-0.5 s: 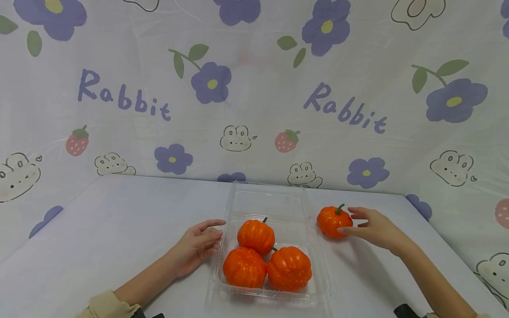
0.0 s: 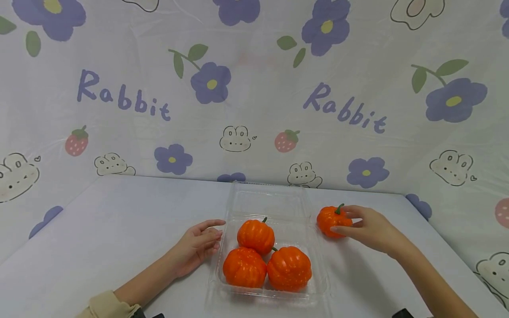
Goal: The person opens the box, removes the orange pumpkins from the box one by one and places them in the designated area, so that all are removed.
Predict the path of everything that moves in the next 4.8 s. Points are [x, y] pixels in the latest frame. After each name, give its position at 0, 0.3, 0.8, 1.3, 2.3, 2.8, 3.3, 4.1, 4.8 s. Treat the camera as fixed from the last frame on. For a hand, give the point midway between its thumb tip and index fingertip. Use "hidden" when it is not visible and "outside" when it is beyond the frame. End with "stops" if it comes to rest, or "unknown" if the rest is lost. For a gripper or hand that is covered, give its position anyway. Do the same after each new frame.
small orange pumpkin: [289, 269] [289, 269] [289, 269] [289, 269] [289, 272] [288, 269] [292, 257] [298, 253] [306, 251]
right hand: [334, 214] [327, 214] [311, 223] [298, 235] [291, 254] [292, 253] [296, 243] [301, 241] [304, 233]

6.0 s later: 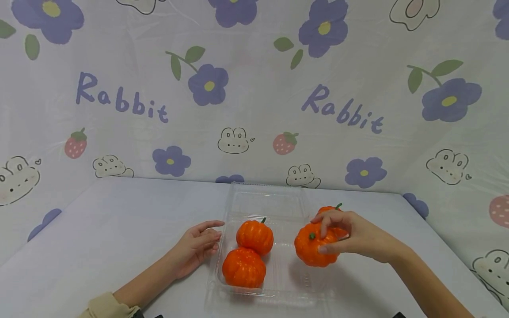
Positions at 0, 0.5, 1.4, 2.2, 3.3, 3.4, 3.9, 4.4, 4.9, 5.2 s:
small orange pumpkin: [317, 245] [321, 246] [328, 243] [342, 230] [360, 218] [362, 218] [369, 216] [374, 218] [377, 220] [377, 222]
right hand: [319, 235] [317, 230] [325, 227] [338, 215] [356, 204] [358, 204] [364, 203] [369, 204] [372, 207] [373, 208]

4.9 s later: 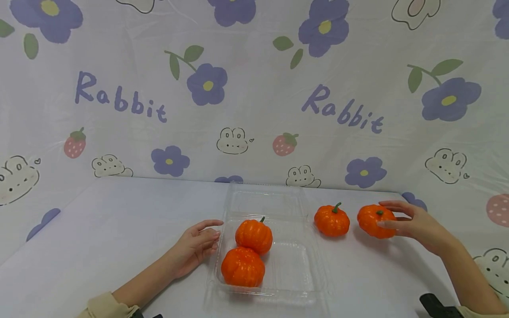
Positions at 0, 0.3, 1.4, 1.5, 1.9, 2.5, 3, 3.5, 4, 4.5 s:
right hand: [372, 208] [373, 209] [373, 214] [373, 214] [374, 214] [376, 211] [377, 207] [372, 199] [362, 194] [346, 196]

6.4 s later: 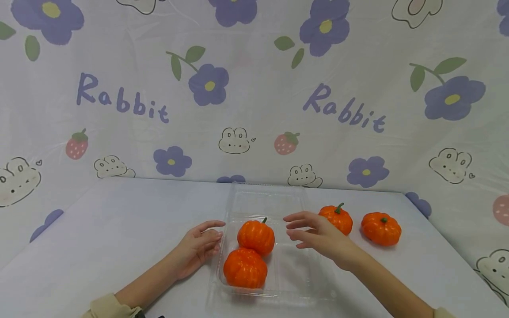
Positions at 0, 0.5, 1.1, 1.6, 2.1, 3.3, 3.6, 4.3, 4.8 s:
small orange pumpkin: [256, 238] [256, 238] [256, 238] [256, 237] [258, 237] [265, 234] [264, 236] stops
right hand: [287, 220] [275, 219] [265, 221] [263, 220] [264, 220] [271, 218] stops

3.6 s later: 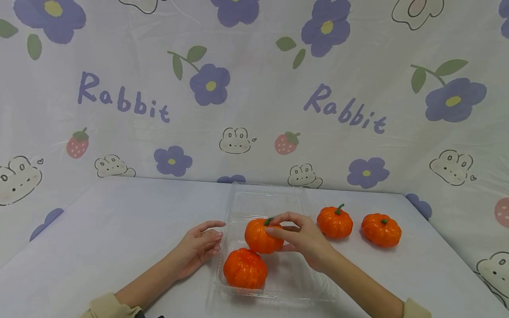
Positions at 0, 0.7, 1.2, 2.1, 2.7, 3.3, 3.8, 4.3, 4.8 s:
small orange pumpkin: [264, 236] [265, 237] [266, 238] [280, 236] [293, 238] [306, 241] [316, 242] [324, 242] [331, 244]
right hand: [271, 220] [270, 219] [271, 221] [284, 219] [295, 221] [308, 224] [317, 224] [325, 224] [331, 226]

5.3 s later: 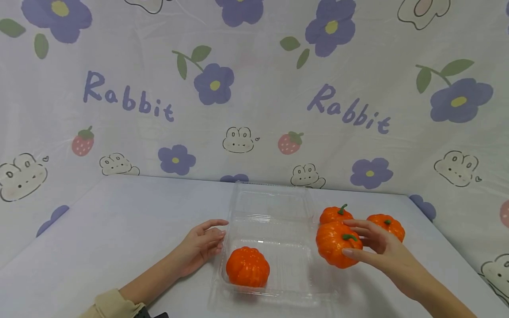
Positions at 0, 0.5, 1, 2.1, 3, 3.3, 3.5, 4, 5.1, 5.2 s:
small orange pumpkin: [340, 245] [344, 243] [349, 242] [352, 260] [352, 266] stops
right hand: [340, 228] [345, 227] [349, 226] [351, 242] [349, 247] [349, 247] [349, 246] [353, 246] [359, 232] [358, 231]

